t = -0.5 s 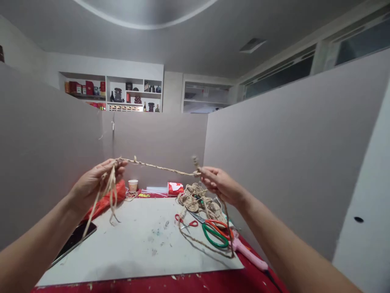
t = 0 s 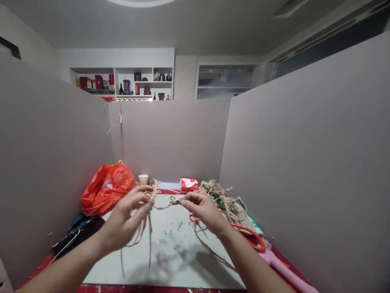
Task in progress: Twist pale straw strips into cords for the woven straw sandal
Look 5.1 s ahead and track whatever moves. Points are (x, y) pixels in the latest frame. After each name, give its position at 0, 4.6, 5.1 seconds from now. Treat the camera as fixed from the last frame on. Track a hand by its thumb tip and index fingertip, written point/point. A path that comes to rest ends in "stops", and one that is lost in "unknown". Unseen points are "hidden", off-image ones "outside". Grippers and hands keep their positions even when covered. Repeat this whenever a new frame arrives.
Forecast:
twisted straw cord: (174, 201) (228, 120) (197, 153)
left hand: (148, 204)/(150, 210) (127, 177)/(126, 177) (112, 163)/(110, 167)

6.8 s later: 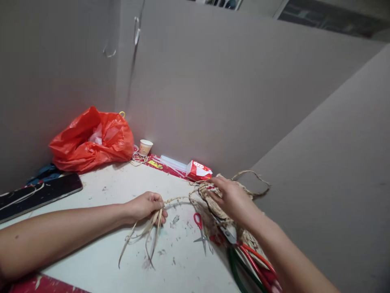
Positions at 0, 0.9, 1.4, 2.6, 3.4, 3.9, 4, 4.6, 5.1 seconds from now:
twisted straw cord: (190, 196) (178, 208) (172, 194) (168, 198) (173, 204) (174, 208) (178, 206) (176, 215) (180, 206)
left hand: (170, 205)/(162, 207) (172, 216)/(168, 222) (161, 205)/(167, 210) (160, 209)/(160, 209) (157, 218)/(161, 219) (158, 217)/(162, 219) (159, 217)/(164, 219) (167, 223)/(174, 225) (165, 229)/(163, 234)
right hand: (208, 190)/(203, 184) (181, 208)/(183, 209) (183, 197)/(176, 194) (164, 208)/(163, 204) (173, 206)/(180, 211) (177, 212)/(187, 216) (181, 204)/(190, 209) (175, 209)/(180, 218) (185, 188)/(191, 196)

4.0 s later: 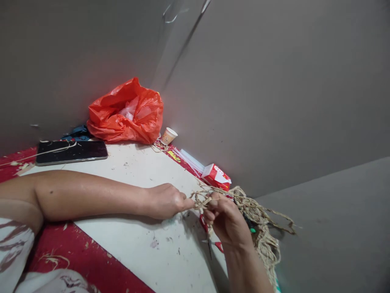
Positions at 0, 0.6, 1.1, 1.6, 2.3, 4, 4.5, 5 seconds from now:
twisted straw cord: (200, 203) (197, 211) (202, 204) (200, 200) (181, 181) (182, 186) (184, 187) (185, 188)
left hand: (176, 206)/(181, 210) (187, 216)/(194, 219) (182, 220)/(179, 224) (184, 214)/(183, 219) (180, 184)/(180, 185) (178, 202)/(184, 198) unknown
right hand: (207, 203)/(215, 211) (198, 205)/(200, 215) (214, 188)/(215, 198) (212, 175)/(211, 186) (187, 163)/(190, 162) (157, 153)/(159, 154) (160, 145)/(161, 143) (167, 141)/(167, 141)

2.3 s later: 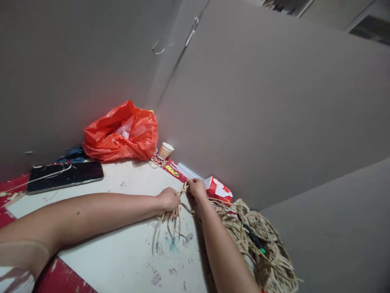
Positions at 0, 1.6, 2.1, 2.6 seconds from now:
twisted straw cord: (182, 199) (183, 205) (184, 207) (186, 208)
left hand: (180, 203)/(181, 205) (180, 225)/(186, 220) unknown
right hand: (186, 179)/(189, 178) (155, 171)/(157, 172) (158, 162)/(159, 160) (164, 158)/(164, 158)

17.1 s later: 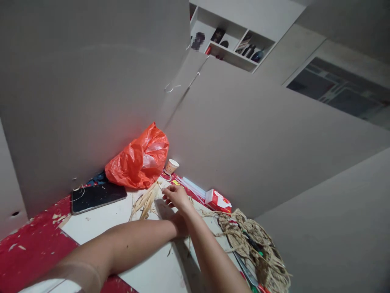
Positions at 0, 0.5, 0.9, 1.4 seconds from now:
wide pale straw strip: (149, 202) (159, 200) (186, 226) (197, 239)
right hand: (162, 188)/(162, 188) (167, 187)/(165, 187) (197, 202)/(195, 208) (208, 226)/(203, 223)

